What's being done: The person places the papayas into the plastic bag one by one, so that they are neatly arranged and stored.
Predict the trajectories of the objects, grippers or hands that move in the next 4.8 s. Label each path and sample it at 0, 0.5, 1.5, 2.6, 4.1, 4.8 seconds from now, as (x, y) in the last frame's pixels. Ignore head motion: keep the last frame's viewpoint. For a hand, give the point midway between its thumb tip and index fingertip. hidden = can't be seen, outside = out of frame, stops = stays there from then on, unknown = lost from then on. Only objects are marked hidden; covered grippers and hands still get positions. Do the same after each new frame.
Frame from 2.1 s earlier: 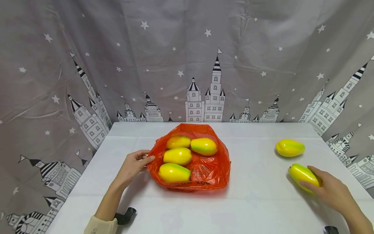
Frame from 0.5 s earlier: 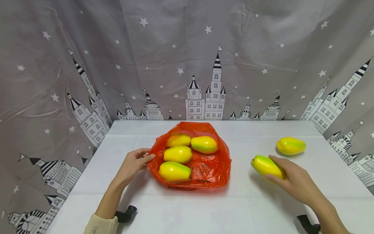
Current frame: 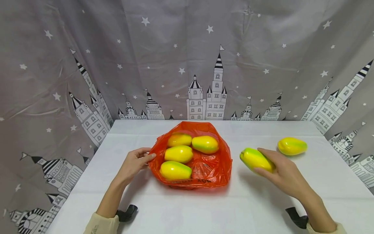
yellow-green papaya: (257, 161) (242, 160) (208, 155) (204, 155) stops
right hand: (248, 159) (232, 158) (199, 153) (196, 154) stops

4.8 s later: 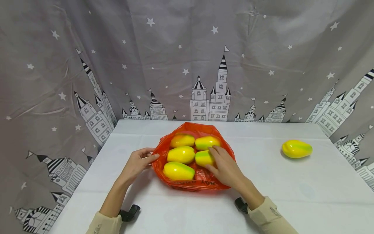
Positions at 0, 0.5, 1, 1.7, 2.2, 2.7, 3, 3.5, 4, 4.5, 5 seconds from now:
right hand: (200, 156) (206, 159) (220, 161) (232, 166) (244, 168) (258, 166) (265, 164) (275, 158) (281, 151) (281, 146) (284, 148)

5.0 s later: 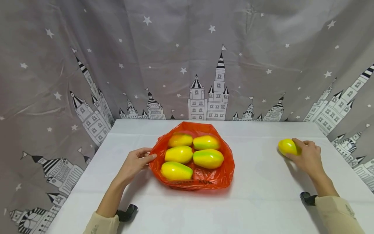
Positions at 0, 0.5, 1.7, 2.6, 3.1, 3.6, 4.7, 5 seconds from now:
yellow-green papaya: (290, 148) (291, 149) (291, 151) (287, 152) (279, 157) (268, 161) (244, 170) (229, 168)
right hand: (282, 147) (283, 147) (284, 150) (279, 150) (271, 154) (260, 159) (234, 167) (220, 166)

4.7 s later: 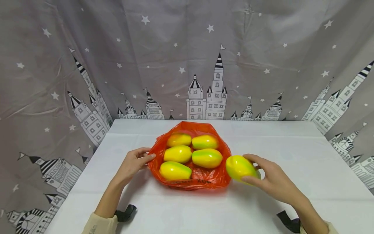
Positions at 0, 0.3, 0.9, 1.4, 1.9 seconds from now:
yellow-green papaya: (243, 169) (228, 167) (206, 170) (204, 174) (202, 172)
right hand: (233, 166) (218, 165) (197, 168) (194, 174) (194, 173)

